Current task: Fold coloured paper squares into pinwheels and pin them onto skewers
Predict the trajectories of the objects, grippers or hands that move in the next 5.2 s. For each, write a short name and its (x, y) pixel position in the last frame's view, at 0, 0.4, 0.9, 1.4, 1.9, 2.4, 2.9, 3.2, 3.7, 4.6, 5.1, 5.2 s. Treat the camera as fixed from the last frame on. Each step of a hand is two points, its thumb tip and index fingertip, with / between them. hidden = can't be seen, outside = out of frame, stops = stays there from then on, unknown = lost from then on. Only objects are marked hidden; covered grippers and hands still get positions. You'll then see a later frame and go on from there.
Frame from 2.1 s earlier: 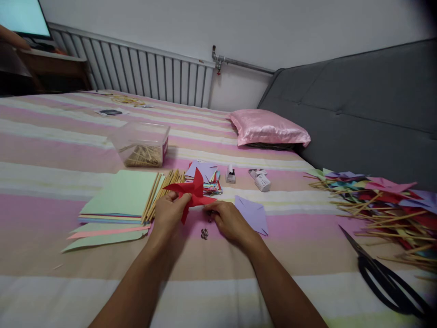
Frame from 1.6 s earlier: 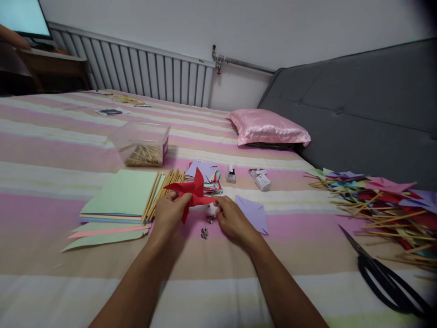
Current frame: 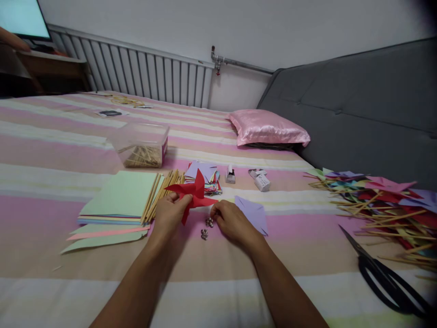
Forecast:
red paper pinwheel: (195, 194) (195, 194) (195, 195) (196, 195) (200, 195) (205, 197) (205, 196) (206, 196) (207, 196) (209, 197) (211, 201) (211, 201)
silver thumbtack: hidden hidden hidden hidden (224, 191) (208, 200) (207, 200) (207, 200) (207, 202) hidden hidden hidden
right hand: (218, 215)/(212, 218) (220, 212)/(212, 214) (221, 209)/(214, 207) (221, 215)/(216, 216) (226, 193)/(225, 194) (210, 202)/(208, 204) (210, 200)/(209, 201) (210, 200)/(209, 202) (210, 201)/(213, 203) (208, 202)/(206, 193) (209, 202)/(205, 198) (209, 203)/(206, 198)

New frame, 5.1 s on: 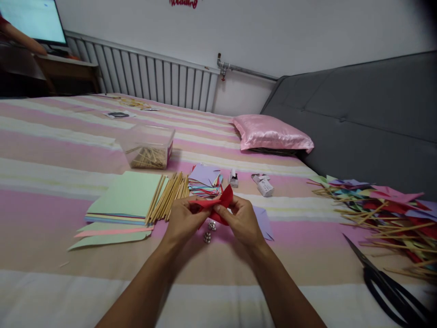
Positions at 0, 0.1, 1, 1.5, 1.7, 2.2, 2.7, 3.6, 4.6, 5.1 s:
red paper pinwheel: (216, 204) (216, 204) (219, 205) (218, 203) (218, 203) (223, 199) (222, 201) (235, 191) (239, 210) (214, 208)
wooden skewer: hidden hidden hidden hidden hidden hidden hidden (175, 187) (216, 209) (204, 192)
left hand: (217, 207)/(218, 202) (217, 207)/(219, 202) (220, 210)/(218, 208) (217, 209)/(212, 210) (219, 211)/(217, 208) (165, 194)/(162, 196) (168, 205)/(166, 208) (183, 189)/(182, 186) (215, 214)/(224, 207) (193, 200)/(206, 193)
right hand: (214, 205)/(210, 200) (214, 205)/(211, 201) (216, 206)/(214, 201) (216, 206)/(214, 202) (214, 207)/(214, 203) (225, 199)/(224, 196) (223, 201)/(221, 198) (237, 193)/(238, 191) (239, 209)/(239, 208) (225, 207)/(220, 205)

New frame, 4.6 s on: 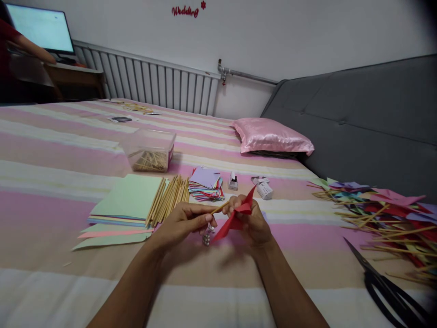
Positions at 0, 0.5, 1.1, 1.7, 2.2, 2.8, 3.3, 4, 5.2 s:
red paper pinwheel: (236, 212) (212, 211) (213, 207) (212, 207) (212, 207) (211, 208) (210, 208) (215, 207) (226, 180)
wooden skewer: (214, 211) (202, 194) (206, 201) (207, 202) (206, 201) (206, 202) (206, 202) hidden (207, 193)
left hand: (214, 217)/(222, 210) (193, 202)/(205, 195) (194, 204)/(203, 202) (195, 204)/(203, 207) (194, 205)/(204, 204) (196, 205)/(204, 204) (196, 206)/(206, 205) (202, 206)/(210, 208) (199, 201)/(201, 204)
right hand: (236, 211)/(236, 210) (223, 209)/(218, 208) (222, 208)/(219, 205) (223, 207)/(220, 205) (223, 207)/(219, 206) (221, 207)/(220, 206) (221, 206)/(221, 207) (223, 205)/(225, 204) (224, 197)/(229, 192)

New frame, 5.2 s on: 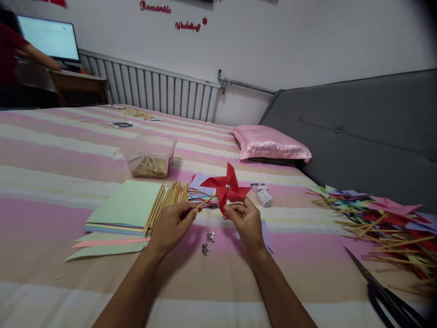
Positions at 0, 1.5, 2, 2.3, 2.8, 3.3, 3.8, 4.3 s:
red paper pinwheel: (227, 188) (235, 196) (227, 185) (227, 182) (186, 184) (226, 318) hidden outside
silver thumbtack: (227, 187) hidden (227, 185) (226, 182) (190, 179) (214, 233) (234, 282) (293, 250)
wooden skewer: (208, 200) (212, 210) (206, 202) (207, 200) (183, 232) outside outside outside
left hand: (199, 209)/(202, 212) (203, 215)/(206, 222) (199, 208)/(202, 211) (201, 208)/(204, 209) (191, 238)/(194, 228) outside outside outside
right hand: (225, 205)/(230, 200) (236, 199)/(236, 194) (234, 200)/(234, 200) (243, 196)/(240, 196) (201, 268)/(202, 249) outside outside outside

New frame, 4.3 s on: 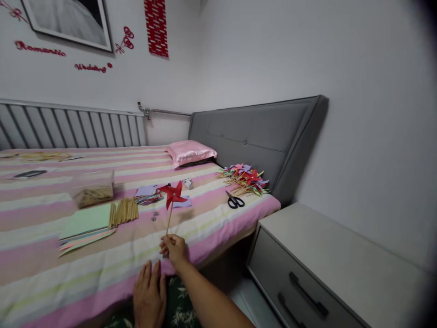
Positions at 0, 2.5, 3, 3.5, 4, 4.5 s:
red paper pinwheel: (174, 194) (256, 168) stops
wooden skewer: (169, 218) (249, 178) (250, 180) stops
purple paper square with diagonal cuts: (183, 203) (183, 203) (183, 203) (183, 203) (182, 206) (178, 195)
right hand: (164, 234)/(161, 240) (244, 176)/(246, 177) unknown

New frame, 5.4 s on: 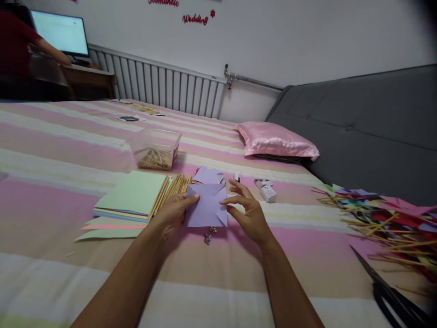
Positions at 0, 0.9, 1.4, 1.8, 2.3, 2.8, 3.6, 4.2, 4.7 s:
purple paper square with diagonal cuts: (207, 205) (209, 213) (209, 213) (210, 213) (209, 207) (209, 207) (200, 195) (204, 193) (208, 195)
left hand: (204, 197)/(205, 199) (211, 203)/(213, 205) (211, 204)/(214, 207) (214, 213)/(212, 210) (212, 206)/(210, 201) (213, 206)/(212, 200) (200, 195)/(198, 189) (207, 195)/(204, 190) unknown
right hand: (227, 206)/(221, 203) (216, 216)/(217, 220) (215, 213)/(219, 218) (214, 214)/(218, 219) (220, 206)/(226, 186) (221, 204)/(228, 187) (206, 222)/(198, 212) (209, 206)/(209, 210) (214, 202)/(216, 209)

